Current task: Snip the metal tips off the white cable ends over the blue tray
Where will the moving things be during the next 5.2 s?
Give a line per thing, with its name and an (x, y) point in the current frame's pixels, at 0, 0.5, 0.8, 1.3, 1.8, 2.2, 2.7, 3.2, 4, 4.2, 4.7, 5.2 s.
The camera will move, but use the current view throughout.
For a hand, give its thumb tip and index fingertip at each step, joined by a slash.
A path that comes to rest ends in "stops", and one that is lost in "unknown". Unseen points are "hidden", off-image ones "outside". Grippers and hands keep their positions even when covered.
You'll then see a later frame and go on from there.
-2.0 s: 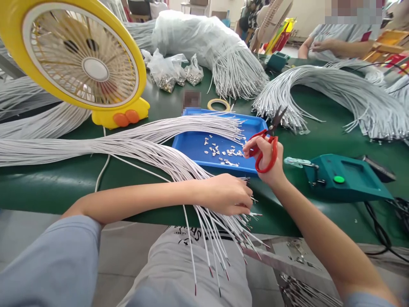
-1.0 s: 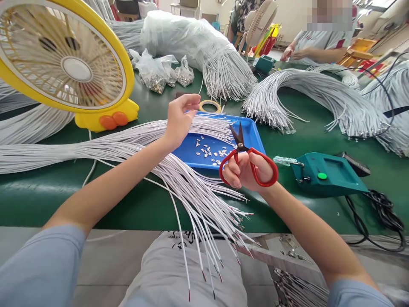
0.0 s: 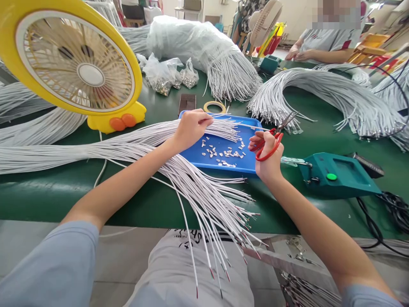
red-handled scissors: (273, 136) (275, 137) (276, 136) (280, 135) (279, 135) (273, 133) (265, 138) (262, 139) stops
white cable: hidden hidden hidden (197, 113) (262, 215) (233, 145) (232, 161) (230, 159) (225, 159) (228, 160) (228, 162) (226, 157)
left hand: (210, 120)/(213, 121) (220, 107)/(219, 125) (208, 131)/(208, 131) (195, 116)/(196, 118) (269, 210)/(256, 212) (236, 148)/(231, 155) (239, 155)/(237, 160) (243, 156)/(235, 158) (238, 156)/(232, 157) (237, 156)/(234, 159) (239, 158)/(234, 160) (238, 152)/(233, 156)
right hand: (266, 131)/(257, 134) (268, 132)/(259, 136) (268, 132)/(259, 136) (273, 131)/(264, 134) (271, 131)/(263, 136) (249, 141)/(253, 137) (241, 145)/(246, 143) (239, 149)/(241, 146) (240, 148)/(241, 149) (241, 147)/(243, 146) (238, 149)/(244, 150) (238, 149)/(242, 151)

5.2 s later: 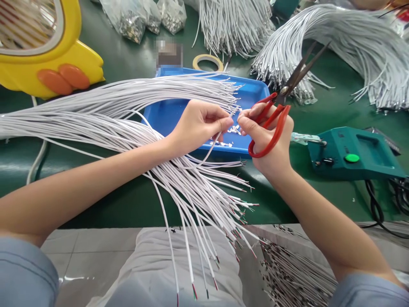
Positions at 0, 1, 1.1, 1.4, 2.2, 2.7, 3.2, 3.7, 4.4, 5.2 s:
red-handled scissors: (280, 100) (239, 117) (238, 117) (239, 119) (238, 122) (254, 111) (272, 110) (272, 111) (279, 105) (284, 104)
white cable: (220, 132) (207, 120) (207, 121) (201, 133) (201, 138) (211, 123) (219, 141) (217, 143) (223, 142) (217, 138)
left hand: (240, 123)/(232, 130) (224, 104)/(224, 116) (224, 105)/(224, 116) (226, 109)/(226, 120) (233, 110)/(231, 121) (226, 99)/(229, 108) (246, 134)/(236, 132) (245, 137)/(230, 134) (248, 135)/(236, 142) (244, 130)/(230, 129)
right hand: (240, 119)/(247, 121) (227, 127)/(237, 128) (227, 128)/(236, 128) (227, 129)/(238, 132) (228, 130)/(240, 136) (237, 119)/(248, 126) (240, 120)/(251, 124) (236, 124)/(250, 127) (239, 122)/(251, 122) (242, 124)/(254, 123)

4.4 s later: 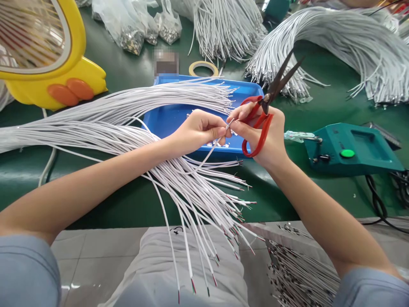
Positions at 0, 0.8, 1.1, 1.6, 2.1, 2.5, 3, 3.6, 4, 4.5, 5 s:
red-handled scissors: (264, 105) (269, 104) (268, 101) (284, 93) (282, 90) (286, 89) (300, 89) (296, 91) (301, 89) (284, 94) (264, 108)
white cable: (216, 142) (211, 139) (216, 135) (250, 155) hidden hidden hidden hidden hidden hidden hidden
white cable: hidden hidden hidden hidden hidden hidden hidden hidden (175, 81) (253, 169) (214, 132)
left hand: (238, 134)/(228, 141) (235, 130)/(223, 130) (233, 126)/(228, 130) (252, 156)/(257, 159) (247, 249)/(241, 235) (271, 276)/(258, 250) (161, 95)/(168, 102) (164, 96)/(169, 102) (172, 90)/(173, 94) (259, 180)/(245, 185) (234, 122)/(227, 134)
right hand: (230, 123)/(241, 122) (233, 125)/(244, 123) (241, 111)/(245, 113) (254, 102)/(255, 105) (249, 103)/(252, 103) (254, 99)/(256, 102) (266, 95)/(267, 100) (264, 98)/(265, 102) (266, 97)/(265, 102) (256, 102)/(257, 106) (232, 120)/(235, 111)

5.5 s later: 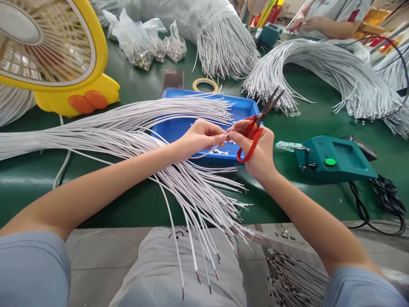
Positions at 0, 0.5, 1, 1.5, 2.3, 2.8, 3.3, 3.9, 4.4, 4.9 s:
red-handled scissors: (257, 125) (263, 122) (254, 122) (260, 121) (259, 122) (259, 123) (257, 119) (254, 120) (236, 127) (231, 131)
white cable: (216, 146) (217, 145) (217, 144) (218, 143) (217, 142) (217, 144) (219, 143) (217, 140) (206, 128) (206, 130)
left hand: (233, 138)/(226, 146) (233, 137)/(230, 143) (233, 135)/(227, 142) (235, 139)/(227, 141) (229, 137)/(227, 142) (228, 138)/(228, 143) (232, 142)/(228, 141) (228, 137)/(228, 136) (216, 119)/(217, 125) (217, 126)/(224, 127)
right hand: (228, 134)/(234, 129) (233, 133)/(237, 122) (227, 132)/(233, 129) (232, 131)/(235, 128) (232, 130)/(236, 127) (231, 130)/(235, 126) (228, 133)/(234, 129) (233, 128)/(235, 130) (228, 134)/(240, 139) (226, 138)/(233, 140)

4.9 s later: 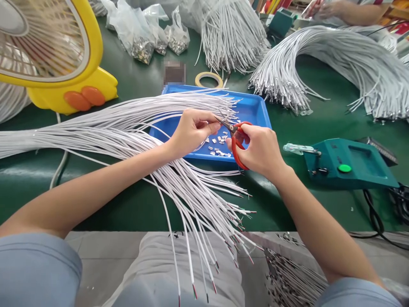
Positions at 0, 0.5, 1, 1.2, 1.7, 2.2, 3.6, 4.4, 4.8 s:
red-handled scissors: (235, 131) (235, 134) (234, 135) (239, 131) (266, 123) (264, 126) (262, 128) (259, 130) (266, 122)
white cable: (207, 130) (207, 129) (208, 130) (206, 126) (220, 140) (222, 140) (224, 145) (219, 139) (223, 138)
left hand: (219, 126)/(227, 128) (220, 128)/(227, 130) (221, 128)/(226, 132) (217, 117)/(219, 121) (229, 140)/(229, 142) (230, 142)/(229, 143) (228, 144)/(228, 151) (230, 142)/(220, 139) (230, 138)/(227, 143)
right hand: (229, 140)/(236, 141) (226, 141)/(242, 147) (224, 142)/(242, 149) (230, 137)/(247, 145) (236, 133)/(240, 132) (234, 136)/(241, 136) (236, 136)/(241, 136) (231, 138)/(236, 137) (239, 131)/(242, 131)

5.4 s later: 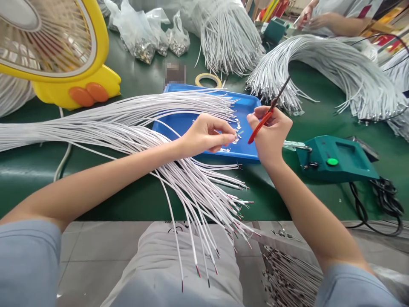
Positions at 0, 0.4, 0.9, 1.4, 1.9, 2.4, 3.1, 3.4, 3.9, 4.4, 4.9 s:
red-handled scissors: (270, 112) (273, 110) (273, 109) (277, 108) (282, 110) (284, 109) (280, 112) (281, 111) (278, 110) (272, 112) (265, 114)
white cable: (229, 136) (243, 174) (241, 191) hidden hidden hidden hidden hidden hidden hidden hidden
white cable: hidden hidden hidden hidden (199, 115) (246, 228) (232, 148) (250, 181) (254, 198) (220, 133) (221, 144)
left hand: (237, 141)/(236, 144) (246, 179)/(242, 185) (246, 198)/(235, 203) (197, 109)/(194, 115) (200, 117)/(194, 120) (249, 226)/(242, 228) (236, 150)/(234, 154) (253, 186)/(248, 191) (262, 203)/(251, 207) (230, 124)/(230, 128) (230, 138)/(227, 140)
right hand: (250, 115)/(253, 114) (253, 114)/(254, 115) (252, 115)/(253, 117) (257, 114)/(257, 115) (260, 112)/(262, 115) (261, 113)/(261, 115) (257, 116)/(257, 118) (258, 115)/(258, 118) (255, 117)/(255, 118) (251, 117)/(251, 119) (246, 121)/(246, 122)

